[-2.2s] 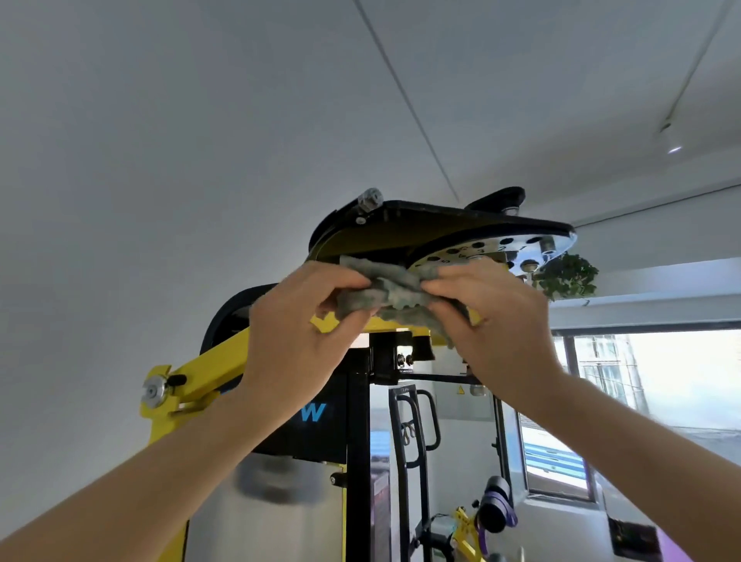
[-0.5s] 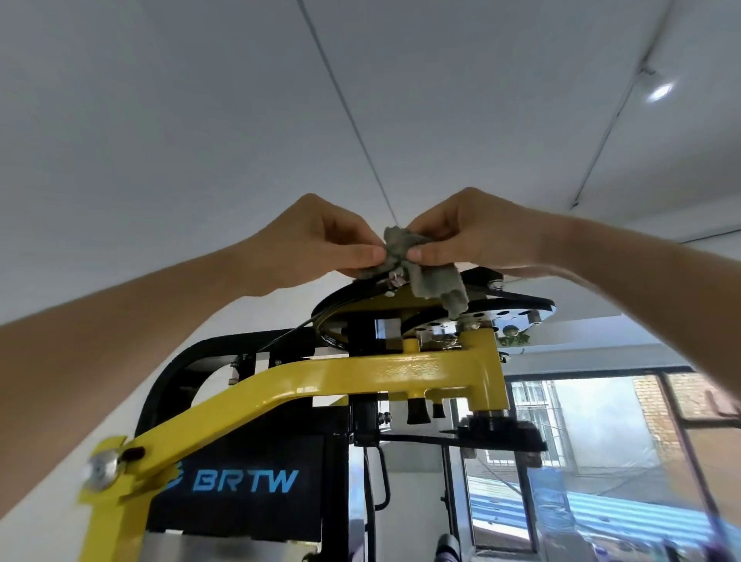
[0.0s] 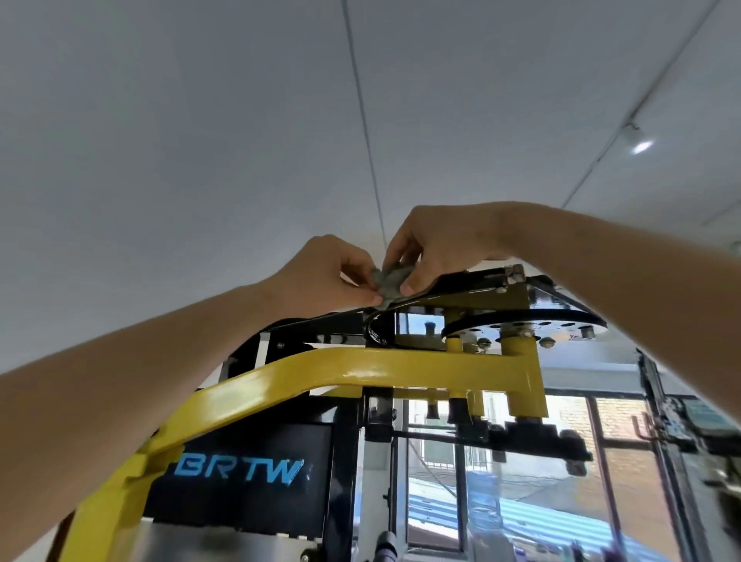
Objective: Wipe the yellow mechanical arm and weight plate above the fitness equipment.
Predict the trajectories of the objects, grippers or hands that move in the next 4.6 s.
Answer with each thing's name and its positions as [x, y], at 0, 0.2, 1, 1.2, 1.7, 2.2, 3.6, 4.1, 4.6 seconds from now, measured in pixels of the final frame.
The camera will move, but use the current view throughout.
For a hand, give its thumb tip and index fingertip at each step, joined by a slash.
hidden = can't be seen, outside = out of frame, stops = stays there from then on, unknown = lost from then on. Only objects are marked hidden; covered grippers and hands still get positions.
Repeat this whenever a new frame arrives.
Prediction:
gray-green cleaning cloth: [391, 282] [373, 291] [370, 303] [375, 324] [386, 340] [375, 353] [455, 336] [503, 326] [414, 372]
left hand: [379, 302]/[378, 293] [367, 314]/[361, 295] [364, 325]/[357, 308] [372, 334]/[360, 286] [368, 328]/[372, 320] [356, 333]/[350, 333] [444, 319]/[434, 317] [481, 305]/[471, 295] [433, 377]/[430, 371]
right hand: [398, 291]/[383, 276] [378, 300]/[364, 285] [379, 306]/[369, 301] [394, 314]/[374, 311] [401, 315]/[389, 281] [476, 314]/[458, 281] [568, 291]/[545, 283] [571, 323]/[548, 285] [559, 353]/[553, 288]

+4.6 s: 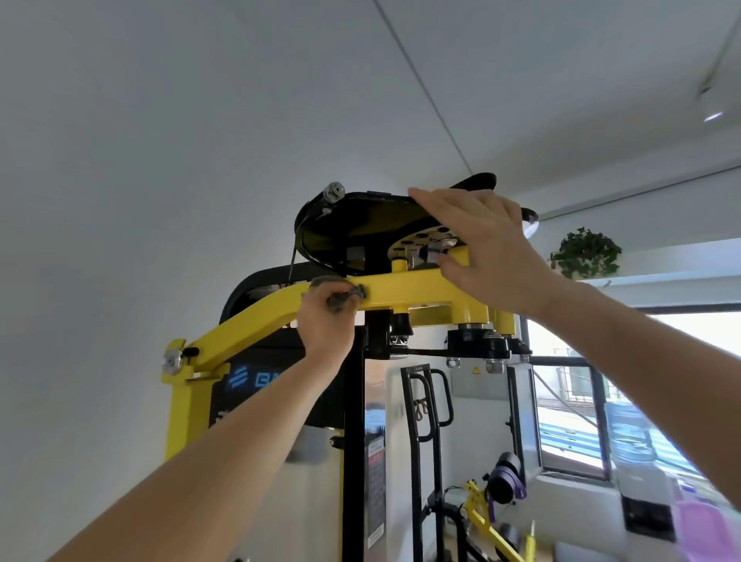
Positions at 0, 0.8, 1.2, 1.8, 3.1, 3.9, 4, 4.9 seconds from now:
gray-green cleaning cloth: [339, 294] [331, 308] [400, 304] [480, 275] [479, 296] [481, 307] [479, 304] [472, 280]
left hand: [360, 297]/[357, 292] [333, 304]/[319, 304] [402, 302]/[395, 296] [459, 283]/[461, 265] [483, 306]/[483, 278] [494, 312]/[495, 301] [491, 307]/[492, 296] [484, 284]/[481, 273]
right hand: [446, 256]/[419, 192] [462, 252]/[450, 195] [490, 231]/[458, 188] [499, 300]/[504, 261] [488, 300]/[487, 285] [478, 322]/[472, 311] [475, 315]/[470, 303] [464, 293]/[463, 285]

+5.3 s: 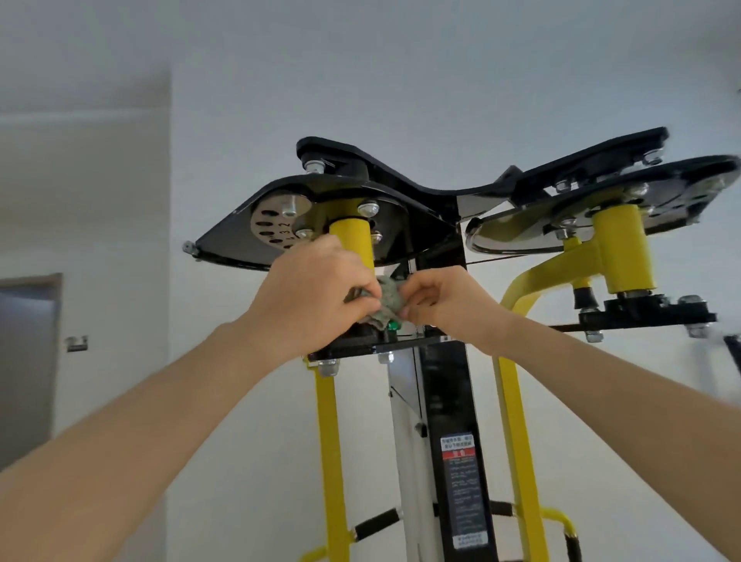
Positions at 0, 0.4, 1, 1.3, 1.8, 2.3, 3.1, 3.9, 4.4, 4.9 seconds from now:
gray-green cleaning cloth: [387, 301] [437, 332] [484, 326] [512, 325] [581, 318] [655, 302] [641, 221] [609, 320] [551, 342] [490, 353]
left hand: [383, 299]/[382, 298] [429, 323]/[427, 322] [467, 329]/[472, 327] [496, 331]/[499, 324] [573, 327]/[566, 318] [649, 314]/[635, 300] [643, 214]/[635, 206] [592, 283]/[595, 281] [512, 252]/[520, 260] [486, 270]/[491, 271]
right hand: [403, 316]/[398, 306] [450, 326]/[435, 325] [501, 318]/[509, 326] [527, 316]/[534, 320] [598, 315]/[601, 318] [683, 307]/[675, 301] [665, 220]/[654, 213] [642, 314]/[645, 297] [557, 276]/[547, 267] [524, 316]/[520, 316]

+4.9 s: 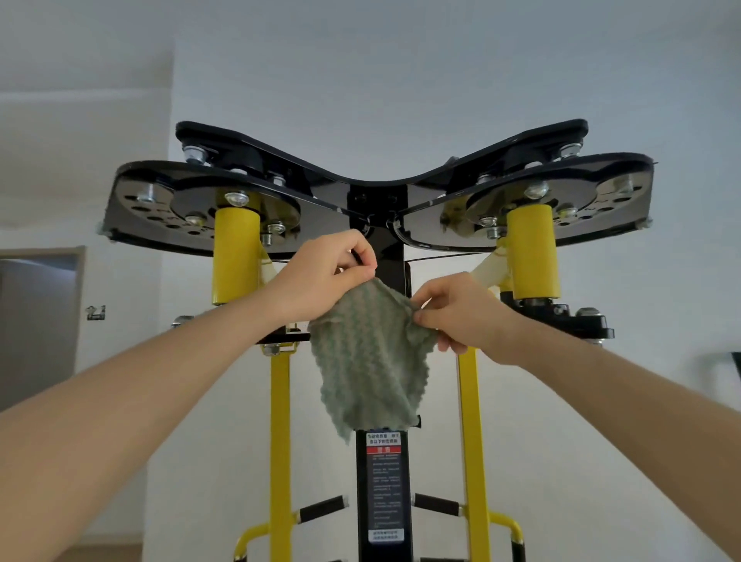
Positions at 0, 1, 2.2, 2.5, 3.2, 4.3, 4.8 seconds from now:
gray-green cleaning cloth: [370, 353] [386, 332] [348, 344] [368, 347] [369, 340] [396, 345] [401, 342]
left hand: [372, 268]/[374, 270] [369, 343]/[378, 330] [290, 339]/[284, 332] [286, 338]/[274, 334] stops
right hand: [419, 318]/[413, 318] [400, 342]/[392, 337] [321, 336]/[314, 345] [361, 337]/[351, 328] [349, 327]/[340, 334] [404, 356]/[380, 325] [398, 340]/[382, 329]

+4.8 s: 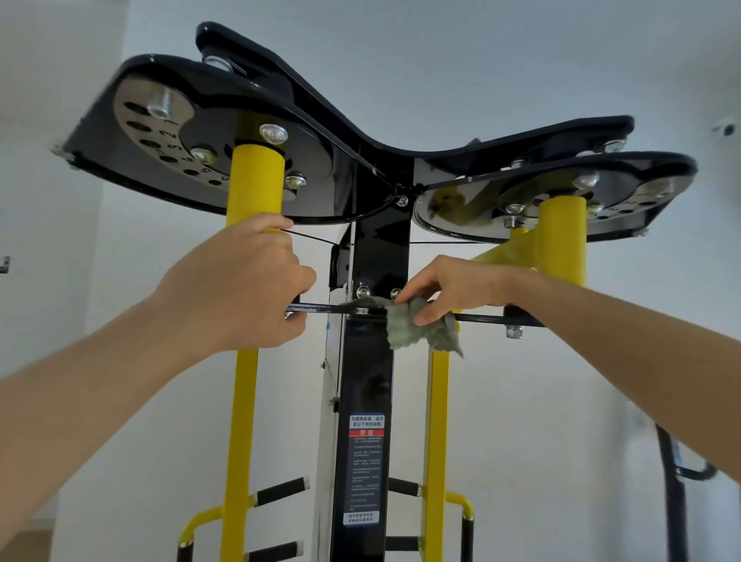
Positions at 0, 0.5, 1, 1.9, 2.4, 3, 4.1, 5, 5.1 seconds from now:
gray-green cleaning cloth: [415, 323] [447, 306] [468, 316] [435, 308] [419, 301] [356, 257] [358, 271] [368, 286] [385, 278]
right hand: [412, 321]/[394, 308] [446, 300]/[432, 302] [469, 309]/[441, 312] [436, 308]/[419, 307] [420, 304]/[408, 303] [381, 252]/[363, 242] [382, 266]/[360, 262] [388, 294]/[371, 274] [401, 279]/[384, 262]

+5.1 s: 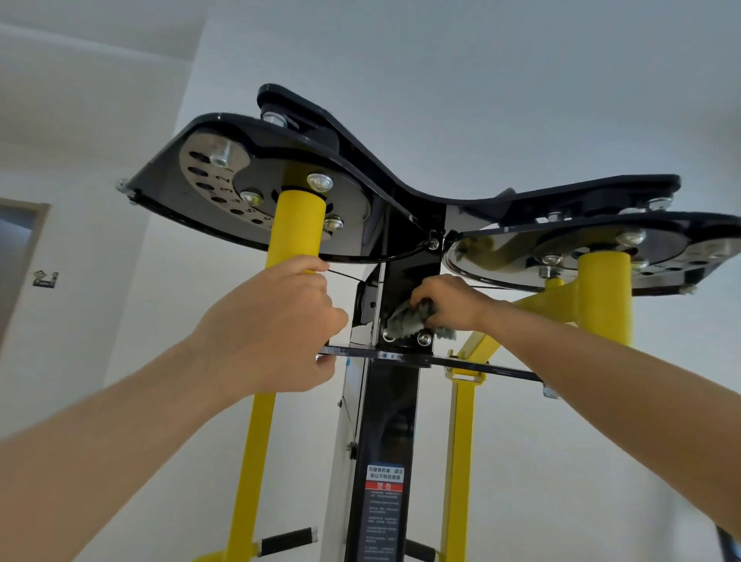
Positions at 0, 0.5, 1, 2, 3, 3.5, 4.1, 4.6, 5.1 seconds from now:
gray-green cleaning cloth: [412, 321] [422, 334] [443, 319] [362, 113] [370, 169] [447, 210] [565, 195] [610, 191] [499, 206]
left hand: [338, 344]/[316, 337] [359, 349]/[332, 339] [448, 272]/[440, 267] [318, 40]/[308, 40] [370, 157]/[377, 151] [434, 199]/[444, 193] [561, 189]/[568, 184] [604, 186]/[613, 176] [484, 209]/[491, 197]
right hand: [429, 324]/[413, 305] [429, 314]/[421, 320] [464, 262]/[435, 297] [404, 118]/[406, 103] [399, 177]/[387, 165] [483, 198]/[474, 196] [613, 171]/[606, 174] [654, 179]/[643, 165] [528, 202]/[524, 191]

